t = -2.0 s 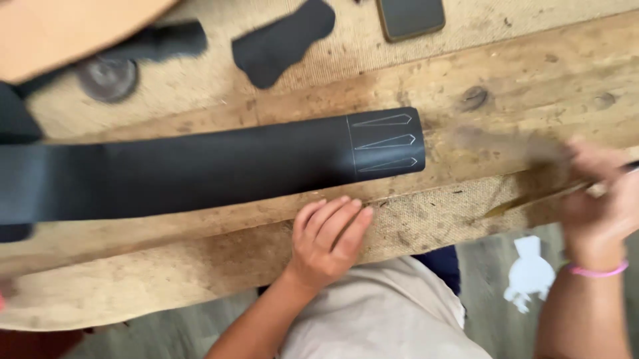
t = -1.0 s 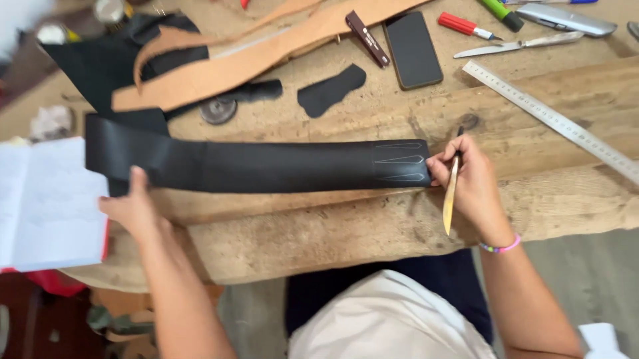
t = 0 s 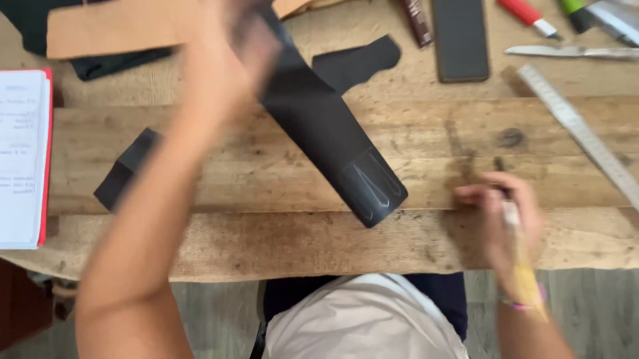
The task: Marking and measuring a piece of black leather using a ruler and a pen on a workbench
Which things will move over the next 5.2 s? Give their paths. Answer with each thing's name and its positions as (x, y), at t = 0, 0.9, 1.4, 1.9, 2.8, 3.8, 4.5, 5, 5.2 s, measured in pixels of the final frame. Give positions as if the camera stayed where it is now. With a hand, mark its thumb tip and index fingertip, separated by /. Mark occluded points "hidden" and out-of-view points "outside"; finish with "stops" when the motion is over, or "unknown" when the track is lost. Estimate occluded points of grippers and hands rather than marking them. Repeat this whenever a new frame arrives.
long black leather strip: (239, 107) (281, 83) (280, 84) (286, 84) (290, 91) stops
black and gold pen: (515, 227) (527, 142) (466, 124) (455, 133) (451, 135) (454, 137) (450, 139) (445, 141) (441, 141)
right hand: (479, 194)/(476, 184) (501, 151)/(487, 145) (411, 132)/(427, 138) (399, 138)/(416, 144) (400, 138)/(417, 144) (405, 138)/(422, 143) (403, 137)/(420, 144) (398, 139)/(416, 147) (395, 140)/(414, 148)

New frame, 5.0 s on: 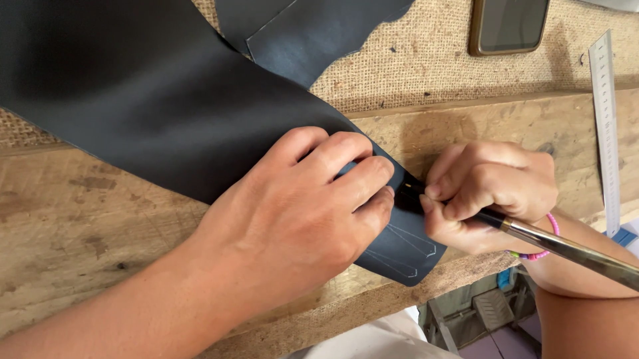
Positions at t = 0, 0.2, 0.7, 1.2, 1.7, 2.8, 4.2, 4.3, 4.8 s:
long black leather strip: (185, 110) (187, 110) (188, 110) (190, 110) (172, 93) (165, 74) (192, 99) stops
black and gold pen: (527, 231) (525, 235) (525, 235) (529, 230) (593, 201) (568, 210) (536, 219) stops
left hand: (367, 198)/(372, 198) (364, 200)/(373, 197) (367, 196)/(375, 196) (369, 194)/(373, 197) (362, 222)/(379, 194) (395, 224)/(403, 187) (405, 178)/(394, 190) stops
right hand: (422, 189)/(458, 216) (420, 197)/(457, 220) (419, 197)/(457, 219) (424, 185)/(459, 212) (506, 157)/(547, 162) (462, 148)/(500, 178) (443, 179)/(482, 201) (442, 181)/(481, 204) (442, 185)/(481, 207)

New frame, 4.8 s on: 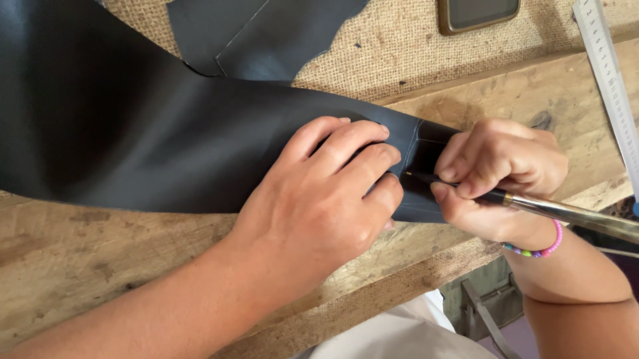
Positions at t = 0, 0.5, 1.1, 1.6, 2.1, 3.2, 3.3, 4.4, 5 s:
black and gold pen: (526, 203) (527, 203) (527, 203) (531, 194) (532, 193) (531, 194) (529, 196) (525, 225) (522, 228)
left hand: (381, 177)/(376, 192) (380, 173)/(376, 192) (383, 178)/(376, 192) (380, 174)/(375, 193) (379, 174)/(375, 195) (382, 185)/(373, 194) (382, 182)/(373, 194) (386, 197)/(374, 195) (381, 180)/(371, 198)
right hand: (430, 177)/(470, 195) (429, 176)/(472, 194) (430, 175)/(470, 192) (436, 158)/(478, 179) (437, 153)/(479, 176) (434, 155)/(478, 178) (430, 163)/(475, 184) (430, 182)/(469, 203) (426, 188)/(464, 209)

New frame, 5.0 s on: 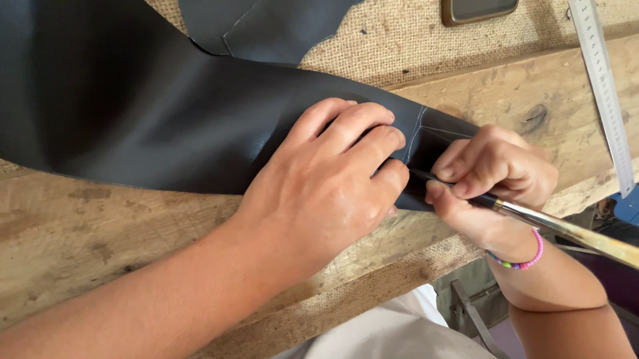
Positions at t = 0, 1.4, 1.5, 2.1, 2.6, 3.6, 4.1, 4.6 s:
black and gold pen: (521, 213) (517, 219) (517, 220) (520, 211) (521, 211) (518, 220) (518, 218) (539, 203)
left hand: (385, 165)/(374, 182) (381, 156)/(373, 184) (381, 156)/(373, 184) (385, 155)/(374, 184) (384, 157)/(373, 185) (378, 154)/(370, 186) (380, 151)/(373, 183) (385, 163)/(376, 179)
right hand: (426, 176)/(464, 196) (421, 196)/(463, 212) (421, 196)/(462, 213) (427, 179)/(465, 198) (426, 180)/(467, 197) (421, 197)/(459, 210) (424, 196)/(462, 210) (449, 178)/(487, 193)

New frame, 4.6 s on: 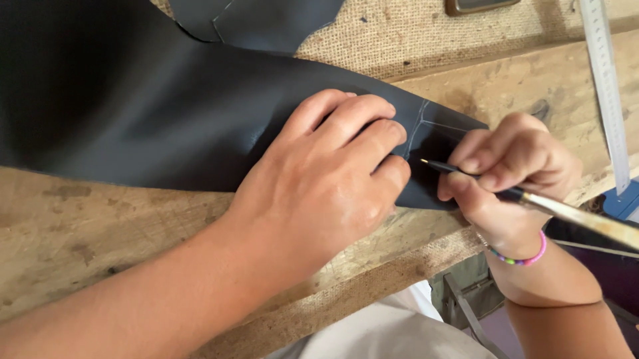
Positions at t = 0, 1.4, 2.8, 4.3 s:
long black leather strip: (175, 110) (174, 112) (175, 113) (131, 91)
black and gold pen: (539, 202) (505, 247) (505, 243) outside
left hand: (383, 161)/(374, 178) (374, 168)/(368, 182) (374, 164)/(364, 187) (411, 169)/(416, 175)
right hand: (448, 177)/(486, 192) (411, 219)/(450, 235) (418, 209)/(455, 227) (632, 173)/(632, 176)

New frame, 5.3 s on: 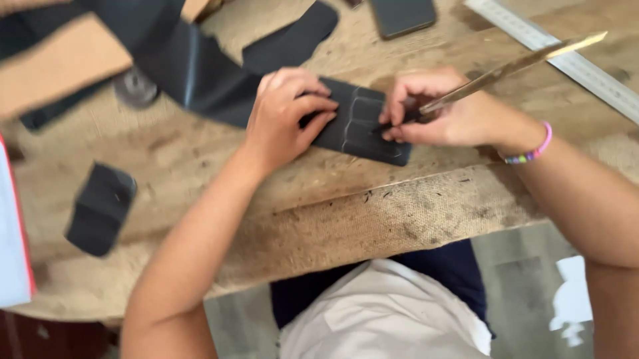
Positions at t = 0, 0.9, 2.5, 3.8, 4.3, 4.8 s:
long black leather strip: (215, 85) (232, 97) (238, 104) (214, 216) (257, 201) (248, 207)
black and gold pen: (484, 82) hidden (402, 49) stops
left hand: (336, 111)/(333, 106) (90, 19)/(84, 26) (249, 139)/(194, 103) (277, 230)/(279, 193) (189, 291)/(168, 220) (105, 209)/(89, 216)
right hand: (390, 135)/(399, 124) outside/(448, 4) (403, 171)/(425, 122) (371, 215)/(344, 136) (363, 245)/(372, 214) (347, 239)/(361, 233)

